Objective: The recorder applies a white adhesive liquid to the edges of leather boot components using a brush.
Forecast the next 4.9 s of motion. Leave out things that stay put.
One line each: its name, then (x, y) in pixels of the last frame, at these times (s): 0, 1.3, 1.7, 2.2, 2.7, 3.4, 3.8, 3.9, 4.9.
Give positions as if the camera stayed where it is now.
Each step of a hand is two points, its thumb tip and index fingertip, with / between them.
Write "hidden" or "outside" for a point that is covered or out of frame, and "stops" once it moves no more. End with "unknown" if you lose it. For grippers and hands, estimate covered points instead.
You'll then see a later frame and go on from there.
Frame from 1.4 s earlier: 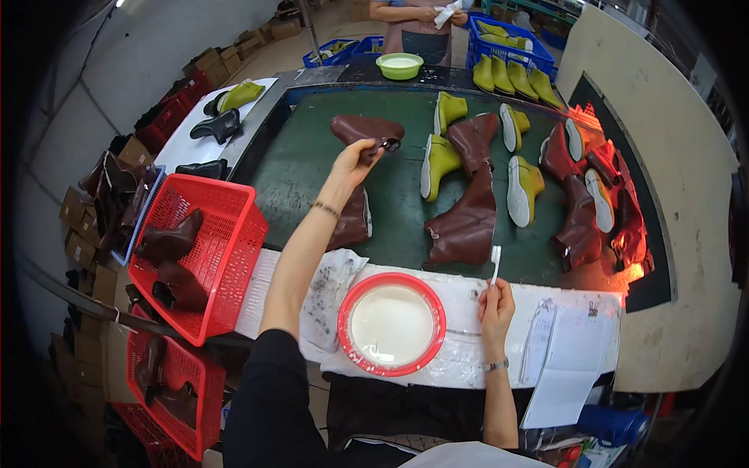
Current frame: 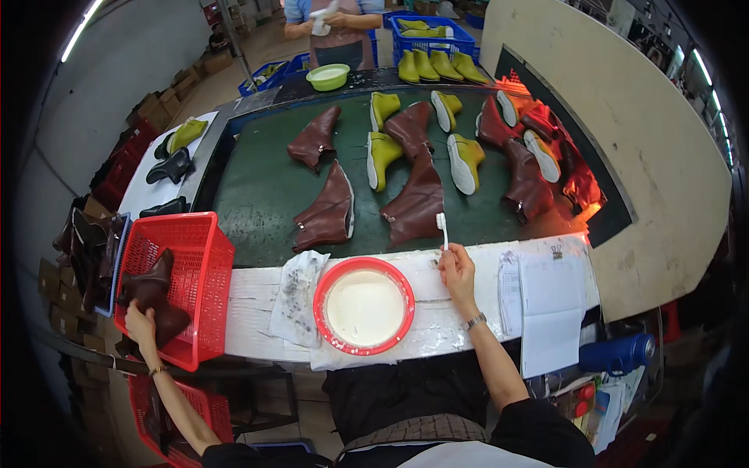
white toothbrush: (444, 234) (370, 309) (368, 315) (395, 301) (397, 291) (375, 317) (371, 360) (371, 347) (371, 305)
brown leather boot upper: (166, 321) (303, 364) (296, 352) (278, 309) (273, 309) (291, 293) (295, 282) (295, 280) (312, 360)
left hand: (147, 311)/(132, 299) (299, 353)/(300, 341) (287, 334)/(285, 317) (294, 321)/(248, 281) (273, 351)/(251, 309) (307, 346)/(251, 326) (298, 326)/(272, 332) (294, 327)/(269, 322) (236, 374)/(240, 346)
right hand: (444, 252)/(440, 250) (392, 304)/(390, 295) (382, 315)/(383, 307) (404, 294)/(406, 290) (408, 295)/(410, 288) (398, 315)/(397, 304) (391, 360)/(391, 350) (395, 349)/(393, 340) (391, 302)/(385, 295)

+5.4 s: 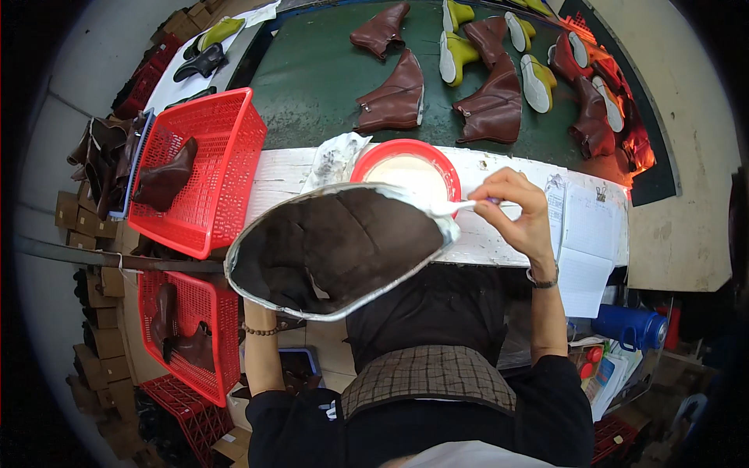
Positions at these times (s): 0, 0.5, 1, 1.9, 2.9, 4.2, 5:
white toothbrush: (461, 206) (411, 187) (371, 205) (497, 151) (497, 146) (436, 197) (410, 190)
brown leather boot upper: (337, 252) (371, 262) (405, 274) (308, 147) (302, 97) stops
brown leather boot upper: (192, 346) (192, 346) (192, 346) (192, 346) (196, 348) (298, 204) (335, 259)
left hand: (244, 263)/(255, 234) (285, 245)/(310, 221) (355, 285)/(372, 257) (293, 198)/(283, 159) (212, 333)/(193, 324) (277, 205)/(256, 182) (324, 274)/(342, 226)
right hand: (472, 207)/(472, 196) (437, 187)/(433, 176) (401, 195)/(395, 184) (496, 172)/(492, 166) (498, 169)/(495, 165) (448, 196)/(451, 192) (438, 189)/(434, 178)

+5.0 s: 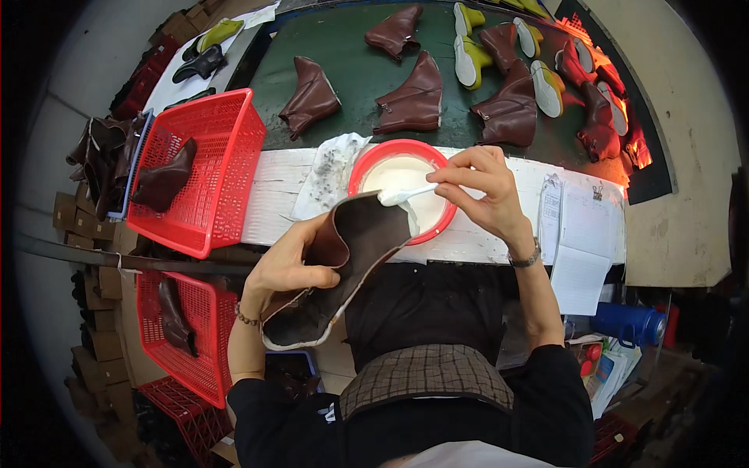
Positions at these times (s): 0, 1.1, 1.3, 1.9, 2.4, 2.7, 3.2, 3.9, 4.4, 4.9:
white toothbrush: (417, 191) (441, 194) (452, 185) (436, 158) (410, 235) (432, 193) (433, 182) (416, 189) (431, 195) (423, 198)
brown leather boot upper: (342, 260) (315, 195) (300, 182) (359, 203) (341, 159) (315, 166) (322, 239) (346, 238) (342, 230) (353, 238)
left hand: (332, 274)/(349, 226) (316, 240)/(297, 183) (288, 234)/(292, 190) (331, 253)/(328, 220) (324, 211)/(310, 175) (293, 222)/(285, 191) (280, 255)/(282, 235) (303, 254)/(308, 234) (298, 253)/(304, 227) (304, 261)/(311, 235)
right hand: (445, 190)/(441, 179) (455, 193)/(458, 187) (465, 193)/(468, 188) (452, 168)/(453, 158) (434, 237)/(434, 226) (446, 201)/(447, 198) (451, 188)/(451, 175) (441, 187)/(440, 177) (453, 193)/(453, 182) (450, 198)/(448, 186)

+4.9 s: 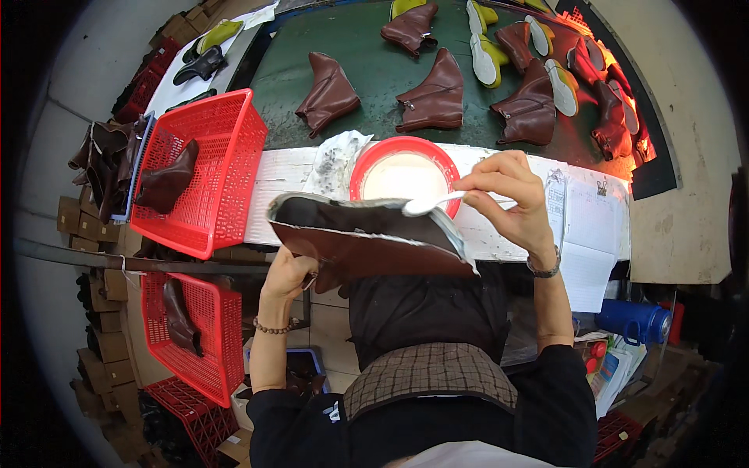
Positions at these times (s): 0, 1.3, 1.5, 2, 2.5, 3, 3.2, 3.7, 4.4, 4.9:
white toothbrush: (439, 200) (480, 126) (497, 139) (497, 147) (502, 146) (499, 145) (495, 144) (470, 144) (437, 173) (408, 184)
brown leather boot upper: (365, 240) (343, 152) (316, 76) (349, 21) (349, 27) stops
brown leather boot upper: (169, 180) (169, 180) (169, 180) (169, 180) (169, 180) (171, 173) (171, 180) (285, 212) (302, 228) (328, 228)
left hand: (315, 263)/(322, 237) (317, 219)/(338, 196) (314, 127)/(326, 117) (344, 33)/(338, 36) (360, 71)/(325, 47) (170, 170)/(159, 162) (169, 191)/(161, 184) (275, 211)/(267, 185) (303, 207)/(302, 187) (320, 192)/(323, 177)
right hand: (466, 199)/(464, 187) (486, 146)/(484, 140) (498, 152)/(494, 152) (497, 162)/(493, 162) (501, 162)/(497, 161) (499, 160)/(495, 159) (495, 158)/(493, 159) (485, 157)/(482, 149) (450, 181)/(448, 171) (431, 189)/(427, 176)

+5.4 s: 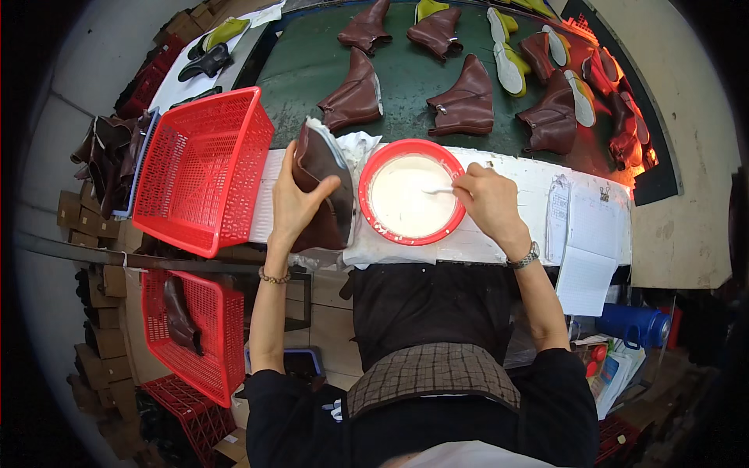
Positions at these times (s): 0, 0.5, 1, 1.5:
white toothbrush: (445, 191) (461, 183) (437, 165) (421, 223)
brown leather boot upper: (322, 187) (315, 192) (367, 195) (340, 143)
left hand: (336, 184)/(298, 148) (305, 240)/(293, 185) (357, 255)/(314, 198) (344, 200)/(299, 168)
right hand: (458, 190)/(460, 185) (471, 186)/(473, 180) (453, 176)/(452, 164) (442, 224)/(442, 213)

